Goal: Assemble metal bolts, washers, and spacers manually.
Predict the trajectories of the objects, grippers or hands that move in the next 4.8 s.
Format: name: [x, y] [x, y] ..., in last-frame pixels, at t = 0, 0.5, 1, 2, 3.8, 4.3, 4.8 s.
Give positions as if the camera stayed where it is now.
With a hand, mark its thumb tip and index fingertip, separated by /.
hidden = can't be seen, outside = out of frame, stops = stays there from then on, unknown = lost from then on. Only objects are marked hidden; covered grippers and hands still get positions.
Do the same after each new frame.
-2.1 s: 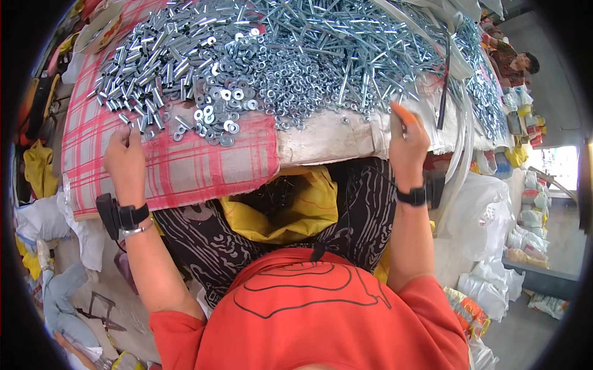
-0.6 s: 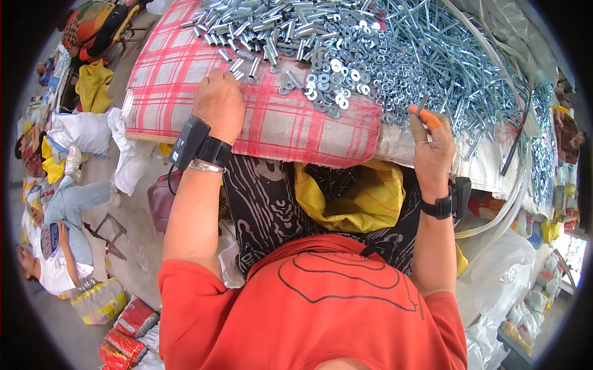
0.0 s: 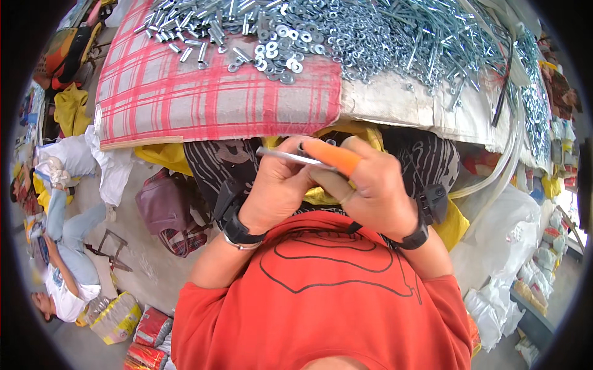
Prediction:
long steel bolt: [296, 158] [357, 154] [341, 159] [303, 129] [351, 144] [349, 147] [343, 164]
bunch of metal tube spacers: hidden [295, 143] [297, 138] [299, 157] [328, 167] [322, 169] [321, 180]
small steel nut: hidden hidden hidden hidden [412, 91] [364, 136] [349, 160]
left hand: [319, 160]/[324, 148] [299, 148]/[310, 138] [306, 144]/[318, 138] [316, 155]/[325, 149] [336, 166]/[344, 153] [324, 164]/[332, 151] [332, 168]/[326, 169]
right hand: [324, 173]/[316, 144] [378, 176]/[374, 152] [353, 175]/[347, 145] [373, 88]/[377, 82] [403, 98]/[410, 92] [367, 141]/[366, 125] [339, 166]/[328, 129]

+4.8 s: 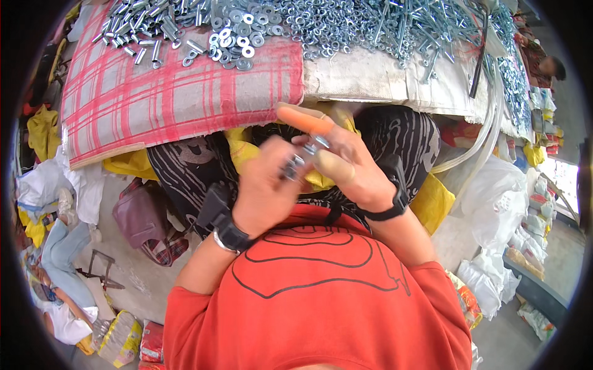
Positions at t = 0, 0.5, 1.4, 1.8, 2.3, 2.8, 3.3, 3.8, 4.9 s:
long steel bolt: [312, 148] [342, 110] hidden hidden hidden hidden hidden hidden hidden
long steel bolt: hidden hidden hidden [411, 53] [285, 150] [259, 128] [270, 114] [273, 112] [322, 134]
bunch of metal tube spacers: [291, 168] [283, 160] [271, 149] [271, 149] [247, 138] [258, 145] [267, 151] [270, 149] [299, 158]
flat steel washer: hidden hidden hidden hidden hidden hidden hidden [265, 42] [307, 148]
left hand: [301, 154]/[295, 156] [300, 142]/[285, 148] [290, 157]/[294, 135] [291, 153]/[299, 129] [226, 118]/[265, 114] [313, 159]/[328, 155] [285, 145]/[291, 127] [288, 144]/[297, 132] [306, 157]/[314, 142]
right hand: [307, 151]/[291, 112] [361, 122]/[299, 104] [386, 32]/[384, 25] [433, 49]/[434, 38] [319, 166]/[300, 141] [294, 129]/[296, 92] [323, 56]/[327, 47] [278, 48]/[275, 39] [399, 70]/[411, 67]

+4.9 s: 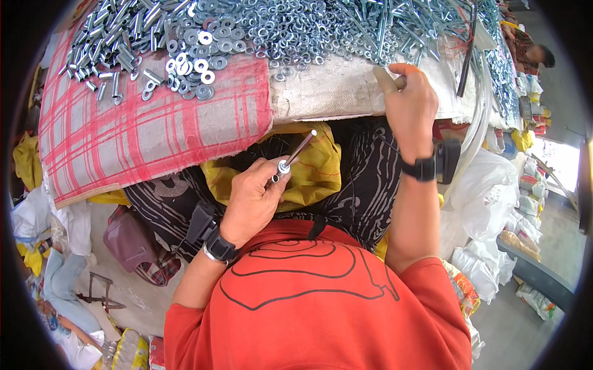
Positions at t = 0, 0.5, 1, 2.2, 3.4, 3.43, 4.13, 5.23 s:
long steel bolt: [298, 150] [295, 150] [296, 164] [282, 128] hidden hidden hidden hidden
long steel bolt: hidden hidden hidden hidden [402, 95] [398, 91] [321, 75] [230, 136]
bunch of metal tube spacers: [276, 178] [267, 179] hidden [249, 181] [264, 152] [267, 154] [226, 162] hidden
small steel nut: hidden [315, 133] [310, 157] [272, 161] hidden hidden hidden hidden
flat steel washer: [284, 166] [274, 168] [275, 172] [270, 167] hidden hidden hidden hidden
left hand: [284, 176]/[291, 160] [269, 178]/[277, 158] [267, 187]/[274, 165] [267, 182]/[262, 186] [264, 158]/[285, 141] [262, 154]/[286, 139] [205, 151]/[243, 132] [250, 172]/[255, 142]
right hand: [378, 74]/[391, 70] [318, 142]/[317, 126] [318, 162]/[313, 140] [279, 162]/[270, 137] [416, 70]/[398, 56] [409, 65]/[387, 53] [321, 104]/[314, 75] [292, 76]/[292, 66]

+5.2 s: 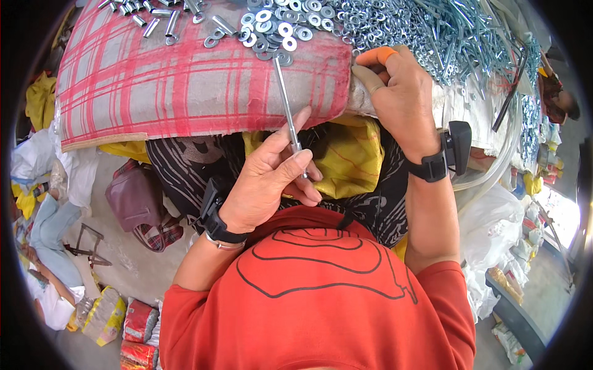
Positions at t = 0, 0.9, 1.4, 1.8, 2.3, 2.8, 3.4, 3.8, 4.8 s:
long steel bolt: [287, 111] [314, 117] [339, 137] [339, 133] [342, 136] [341, 140] [366, 161] [356, 120] [292, 124]
small steel nut: hidden hidden hidden hidden [389, 110] [387, 129] [378, 156] [342, 141] hidden
flat steel washer: hidden [323, 81] [317, 147] [322, 147] [322, 151] [316, 152] [333, 180] [328, 153] hidden
left hand: [305, 153]/[309, 124] [308, 153]/[317, 139] [306, 155]/[317, 137] [323, 159]/[331, 143] [315, 160]/[325, 144] [307, 160]/[319, 143] [325, 187]/[327, 188] [330, 168]/[326, 167] [306, 146]/[297, 153]
right hand: [362, 70]/[365, 60] [339, 85]/[335, 71] [374, 127]/[369, 116] [433, 84]/[438, 74] [399, 117]/[402, 99] [392, 139]/[394, 117] [380, 163]/[375, 129] [336, 152]/[324, 138] [392, 161]/[323, 120]

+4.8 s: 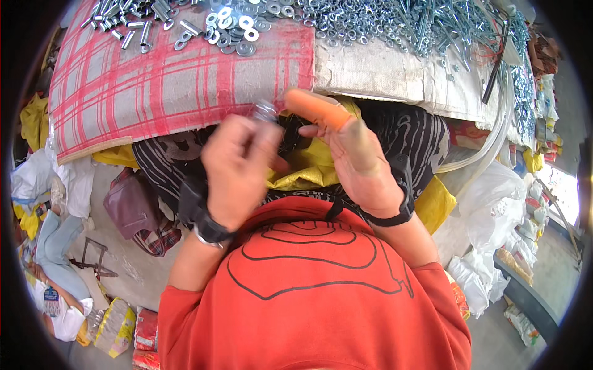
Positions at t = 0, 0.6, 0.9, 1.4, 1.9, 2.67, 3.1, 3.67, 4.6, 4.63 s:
long steel bolt: [264, 113] [313, 112] hidden hidden hidden hidden hidden hidden hidden hidden
long steel bolt: hidden hidden hidden hidden hidden hidden [410, 52] [287, 107] [267, 103] [265, 103]
bunch of metal tube spacers: hidden hidden hidden hidden hidden hidden [189, 33] [221, 76] [278, 140] [277, 138]
left hand: [280, 133]/[272, 142] [293, 147]/[286, 146] [300, 155]/[295, 136] [228, 120]/[225, 109] [156, 32]/[149, 27] [171, 26]/[164, 16] [175, 43]/[189, 22] [209, 84]/[234, 75] [306, 135]/[315, 126] [303, 132]/[312, 122]
right hand: [360, 134]/[294, 105] [318, 131]/[320, 119] [423, 43]/[431, 32] [430, 44]/[436, 31] [431, 52]/[423, 36] [444, 50]/[445, 35] [396, 61]/[399, 45] [316, 132]/[300, 98] [287, 136]/[286, 88] [279, 143]/[273, 90]

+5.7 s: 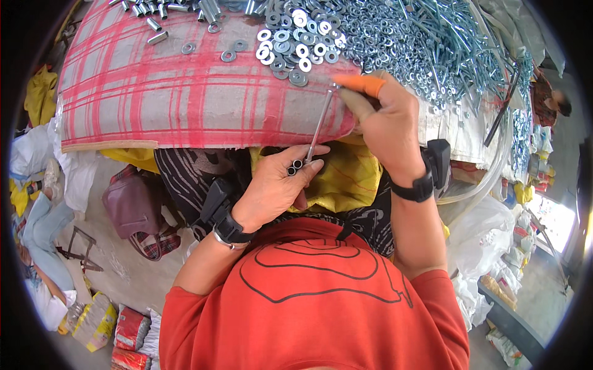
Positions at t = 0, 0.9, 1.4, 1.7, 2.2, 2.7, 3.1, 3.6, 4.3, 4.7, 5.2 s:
long steel bolt: [319, 127] [352, 155] [352, 151] [349, 161] [376, 173] [363, 171] [322, 99] [333, 159] hidden hidden hidden
long steel bolt: hidden hidden hidden hidden hidden hidden hidden hidden [493, 124] [408, 175] [358, 199]
bunch of metal tube spacers: [295, 167] [318, 179] [315, 178] [310, 183] [306, 191] [325, 204] [287, 160] [307, 193] [309, 173] [305, 169] [312, 175]
small steel nut: hidden hidden [389, 136] [382, 152] [377, 160] [370, 170] [313, 125] hidden hidden hidden hidden
flat steel washer: [335, 86] [332, 165] [330, 163] [324, 171] [343, 182] [326, 154] [311, 131] [328, 171] hidden hidden hidden
left hand: [320, 166]/[325, 154] [325, 170]/[337, 156] [324, 170]/[334, 157] [319, 180]/[329, 165] [334, 191]/[334, 180] [348, 187]/[338, 185] [317, 151]/[306, 153] [315, 184]/[315, 176] [328, 180]/[340, 161] [325, 166]/[338, 166] [310, 153]/[335, 160]
right hand: [346, 97]/[340, 80] [393, 141]/[384, 137] [391, 142]/[390, 128] [385, 160]/[385, 145] [379, 178]/[381, 160] [399, 169]/[370, 123] [392, 176]/[377, 131] [384, 141]/[386, 133] [479, 116]/[484, 107] [403, 183]/[406, 165] [334, 195]/[344, 177]

